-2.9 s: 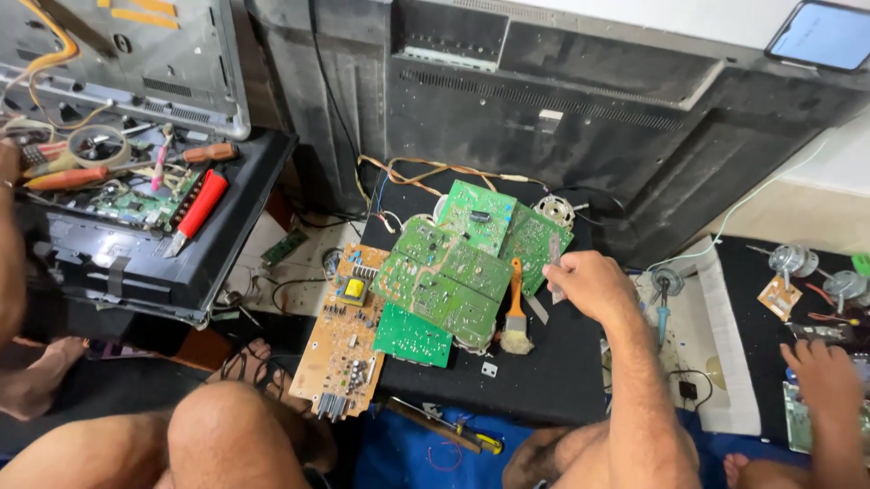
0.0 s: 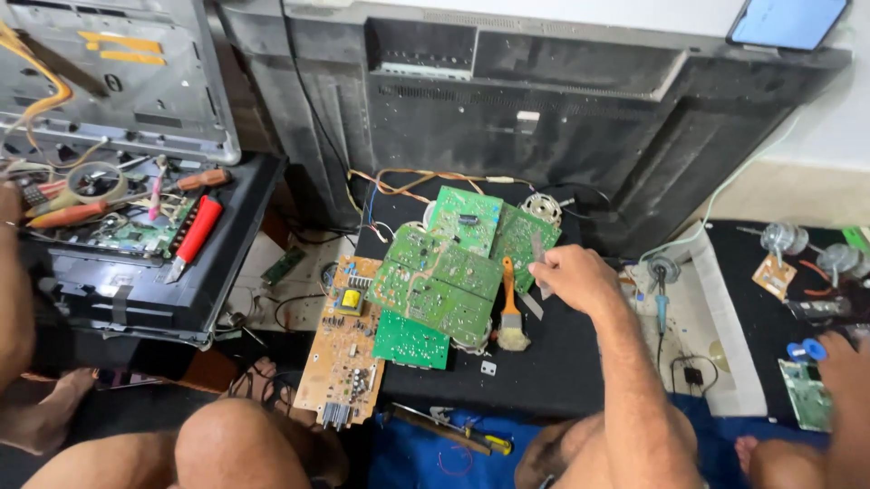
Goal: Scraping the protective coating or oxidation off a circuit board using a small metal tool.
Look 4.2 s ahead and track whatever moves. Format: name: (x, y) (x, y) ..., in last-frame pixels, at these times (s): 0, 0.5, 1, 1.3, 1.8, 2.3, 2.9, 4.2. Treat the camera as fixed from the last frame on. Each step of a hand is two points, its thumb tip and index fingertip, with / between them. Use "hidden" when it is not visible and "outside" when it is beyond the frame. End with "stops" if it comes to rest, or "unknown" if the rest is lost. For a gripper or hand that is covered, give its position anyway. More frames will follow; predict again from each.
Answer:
small flat metal blade: (540, 259) (539, 263) (538, 258) (526, 261) (483, 245) (489, 262) (491, 259) (475, 261)
large olive-green circuit board: (435, 283) (435, 283) (435, 283) (435, 283) (426, 285) (438, 281) (439, 284) (423, 301)
right hand: (535, 273)/(553, 291) (538, 283)/(550, 297) (535, 272)/(554, 289) (527, 274)/(549, 293) (478, 259)/(495, 272) (485, 265)/(490, 276) (487, 259)/(484, 268) (467, 274)/(479, 285)

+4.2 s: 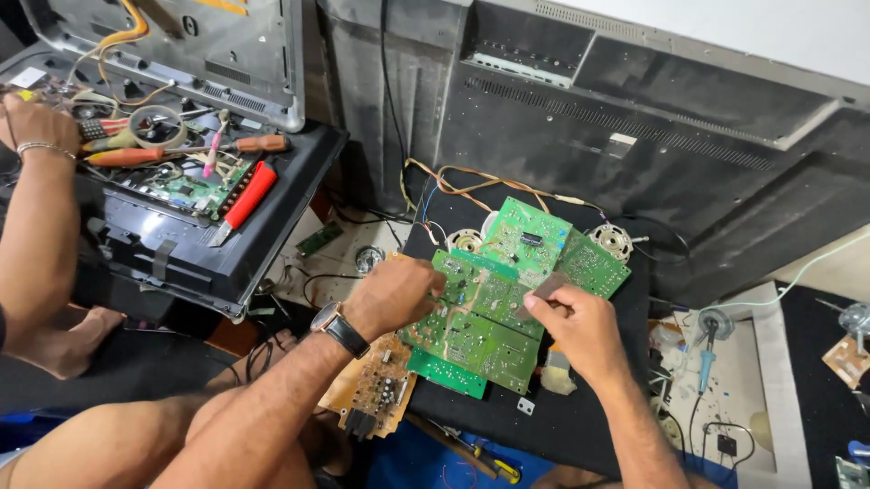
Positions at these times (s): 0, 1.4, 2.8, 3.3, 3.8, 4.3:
small flat metal blade: (542, 292) (527, 321) (511, 311) (506, 314) (505, 319) (516, 304)
left hand: (430, 303)/(433, 294) (437, 311)/(432, 301) (437, 312)/(454, 260) (435, 312)/(453, 261) (437, 311)/(453, 262) (440, 312)/(443, 260)
right hand: (530, 305)/(540, 318) (513, 326)/(504, 322) (495, 318)/(497, 322) (494, 320)/(487, 320) (497, 320)/(491, 326) (502, 316)/(498, 315)

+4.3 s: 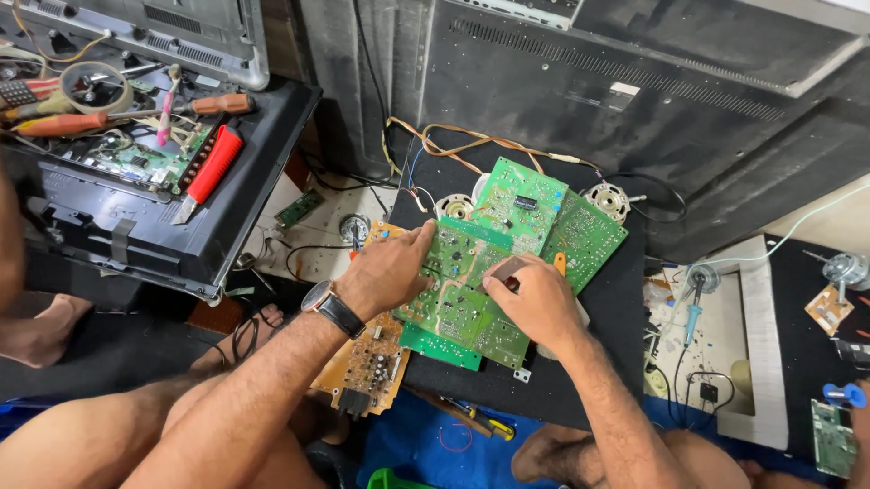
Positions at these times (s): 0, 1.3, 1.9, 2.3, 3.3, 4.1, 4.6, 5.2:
small flat metal blade: (504, 270) (482, 285) (508, 276) (504, 274) (478, 283) (506, 272) (503, 272) (482, 291)
right hand: (491, 283)/(486, 282) (478, 286)/(467, 287) (492, 285)/(486, 286) (488, 285)/(488, 288) (482, 301)/(479, 305) (490, 285)/(492, 289) (490, 282)/(491, 289) (486, 295)/(477, 298)

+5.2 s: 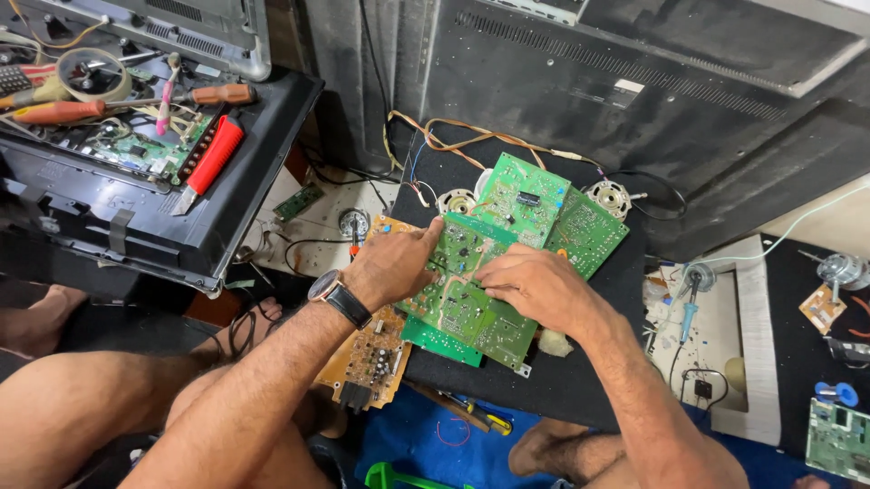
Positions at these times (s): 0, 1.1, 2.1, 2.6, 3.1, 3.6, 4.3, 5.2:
small flat metal blade: (484, 283) (497, 267) (515, 265) (504, 267) (501, 267) (495, 265) (530, 294) (501, 266)
right hand: (488, 287)/(480, 290) (487, 275)/(486, 283) (503, 277)/(496, 277) (493, 272)/(486, 277) (489, 277)/(498, 290) (489, 277)/(489, 288) (511, 289)/(501, 294) (483, 277)/(505, 300)

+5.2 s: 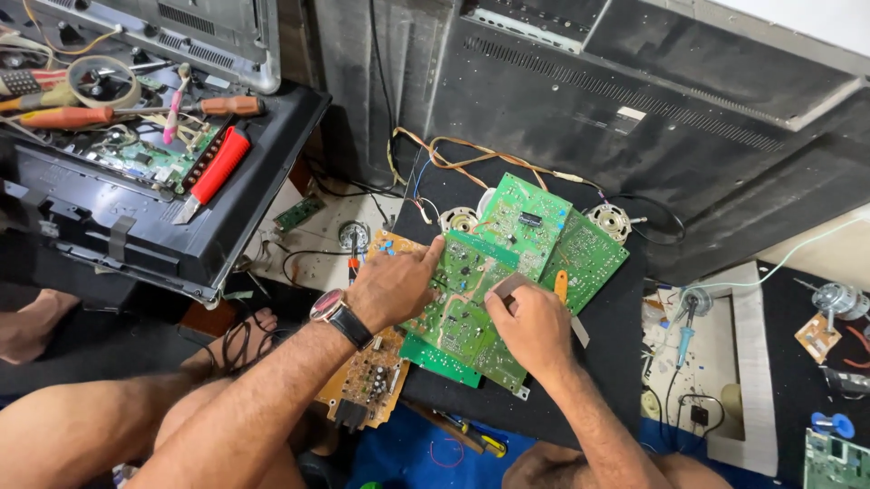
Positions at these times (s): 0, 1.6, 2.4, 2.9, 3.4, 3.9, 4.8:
small flat metal blade: (506, 287) hidden hidden (632, 392) (604, 371) (589, 271) (570, 289)
large olive-green circuit board: (465, 310) (486, 319) stops
left hand: (429, 293)/(433, 236) (406, 287)/(391, 230) (239, 356)/(302, 374) (164, 419)/(245, 452) outside (346, 416)/(339, 424) (351, 444)/(347, 440)
right hand: (487, 298)/(510, 322) outside (675, 435)/(667, 426) (617, 411)/(633, 404) (601, 390)/(615, 387) (578, 272)/(580, 271) (556, 294)/(554, 295)

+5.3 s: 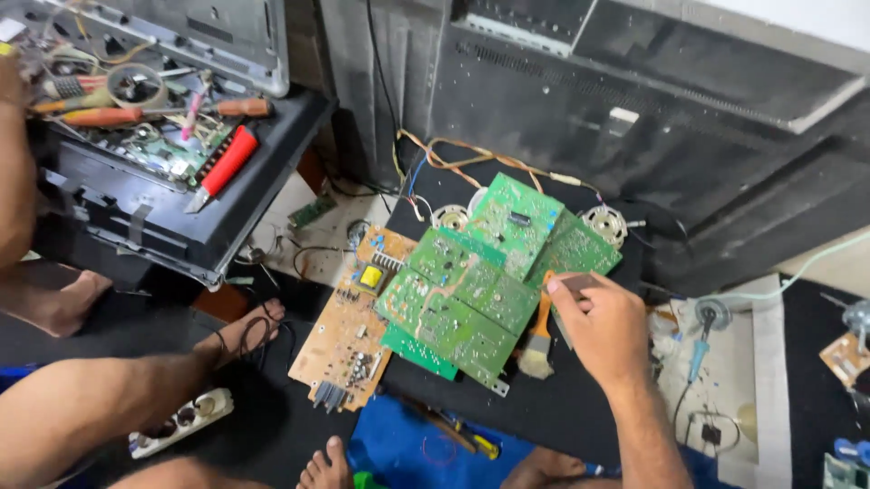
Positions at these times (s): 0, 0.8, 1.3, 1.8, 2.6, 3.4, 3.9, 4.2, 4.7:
small flat metal blade: (574, 284) (568, 276) (573, 269) (542, 273) (541, 281) (531, 288) (514, 275) stops
right hand: (555, 282)/(554, 284) (549, 279)/(546, 285) (555, 272)/(553, 274) (528, 284)/(526, 285) (525, 278)/(523, 286) (513, 293)/(515, 292) (500, 282)/(502, 279) stops

